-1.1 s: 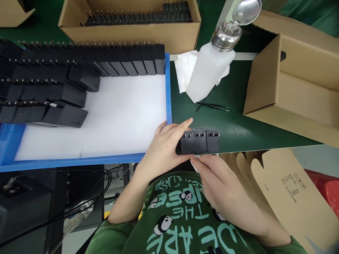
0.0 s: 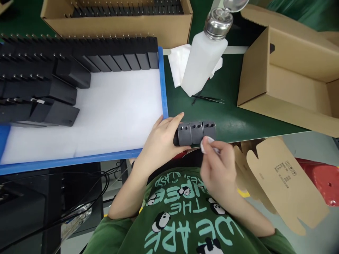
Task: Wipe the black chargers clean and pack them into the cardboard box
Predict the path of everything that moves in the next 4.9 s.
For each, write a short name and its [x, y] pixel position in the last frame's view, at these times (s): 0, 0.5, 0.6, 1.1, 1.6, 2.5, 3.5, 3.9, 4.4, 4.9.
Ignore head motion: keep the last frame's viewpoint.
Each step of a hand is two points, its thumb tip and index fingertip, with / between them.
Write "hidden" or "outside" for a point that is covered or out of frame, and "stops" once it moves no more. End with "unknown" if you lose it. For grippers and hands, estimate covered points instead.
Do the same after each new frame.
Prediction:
bunch of three black chargers: [196, 133] [197, 133] [196, 134] [196, 133] [199, 133] [224, 162] [211, 152] [211, 153] [214, 177] [236, 169]
white wiping cloth: [208, 144] [225, 135] [214, 138] [209, 143] [224, 124] stops
left hand: [188, 146]/[185, 114] [187, 145]/[184, 115] [187, 145]/[185, 115] [184, 142]/[186, 115] [179, 149]/[169, 112] [228, 210]/[207, 142] [221, 192]/[232, 172] [219, 224]/[213, 163] [221, 203]/[248, 160] unknown
right hand: [208, 152]/[204, 134] [225, 147]/[218, 132] [218, 145]/[211, 129] [215, 148]/[204, 138] [195, 159]/[197, 118] [246, 133]/[200, 138] [232, 134]/[191, 133] [229, 133]/[194, 132] [229, 138]/[188, 150] [241, 148]/[207, 156]

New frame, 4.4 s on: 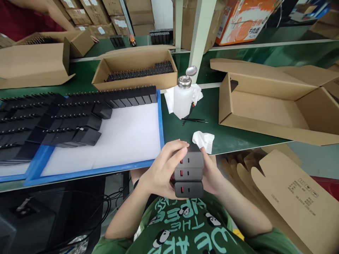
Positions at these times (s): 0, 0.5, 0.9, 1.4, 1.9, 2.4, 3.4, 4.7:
bunch of three black chargers: [189, 173] [208, 168] [260, 83] [231, 91] [233, 93] [239, 94] [231, 97] [230, 93]
left hand: [196, 195]/[187, 148] [198, 174]/[208, 152] [173, 146]/[149, 116] [172, 138]/[157, 114] [174, 138]/[163, 119] [173, 140]/[158, 114] [173, 139]/[159, 115] unknown
right hand: [200, 145]/[175, 157] [211, 153]/[192, 163] [249, 99]/[267, 62] [231, 102]/[233, 83] [236, 107]/[236, 100] [258, 101]/[249, 101] [233, 107]/[229, 93] [227, 106]/[227, 82]

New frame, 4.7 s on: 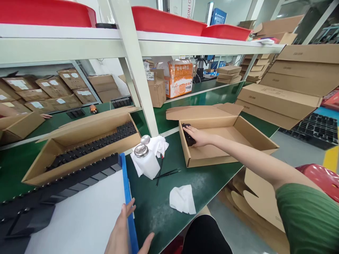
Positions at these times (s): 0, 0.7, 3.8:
bunch of three black chargers: [189, 136] [196, 138] [187, 137]
bunch of four black chargers: [24, 224] [24, 224] outside
right hand: [192, 147]/[183, 128] [204, 142]/[191, 137] [179, 200]/[167, 174]

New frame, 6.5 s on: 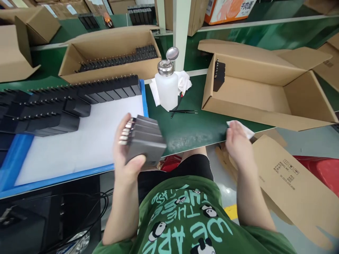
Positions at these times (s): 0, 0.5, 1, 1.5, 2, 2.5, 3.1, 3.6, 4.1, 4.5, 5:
bunch of four black chargers: [143, 140] [181, 131] [181, 131] [176, 136] [176, 136] [173, 139] [176, 137] stops
white wiping cloth: [242, 129] [219, 121] [219, 121] [219, 121] [230, 122] [175, 138] [167, 151] [160, 152] [159, 153] [157, 149] [165, 150]
left hand: [144, 156]/[130, 116] [195, 141]/[176, 119] [172, 139]/[175, 120] [171, 144]/[161, 121] [153, 136]/[150, 126] [173, 155]/[164, 123] [168, 150]/[157, 119] [166, 149]/[157, 120] [164, 149]/[158, 120] [164, 148]/[158, 121] [167, 150]/[160, 121]
right hand: [227, 129]/[225, 120] [207, 137]/[205, 121] [188, 143]/[190, 121] [227, 117]/[231, 114] [230, 114]/[238, 124] [181, 141]/[170, 139] [177, 150]/[164, 148] [170, 153]/[158, 156] [168, 151]/[152, 152] [167, 151]/[151, 151] [173, 151]/[158, 149]

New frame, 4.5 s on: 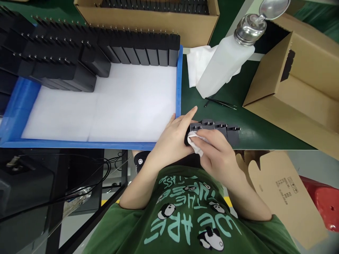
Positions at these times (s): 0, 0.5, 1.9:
white wiping cloth: [195, 143] [206, 147] [255, 143]
left hand: [195, 141]/[200, 108] [198, 143]/[201, 108] [206, 146]/[213, 112]
right hand: [206, 148]/[189, 144] [213, 149]/[201, 144] [253, 144]/[259, 139]

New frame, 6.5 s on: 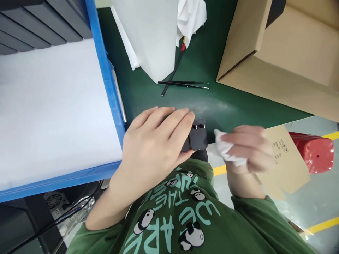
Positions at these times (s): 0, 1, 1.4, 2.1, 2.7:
bunch of four black chargers: [183, 135] [174, 135] [177, 134] [180, 138] [178, 138]
white wiping cloth: [229, 147] [234, 137] stops
left hand: [188, 140]/[193, 122] [189, 155]/[198, 157] [191, 153]/[202, 150] [199, 153]/[202, 156] [202, 151]/[199, 152]
right hand: [242, 149]/[230, 146] [242, 138]/[224, 138] [245, 138]/[229, 139] [246, 139]/[226, 138] [239, 135]/[227, 139]

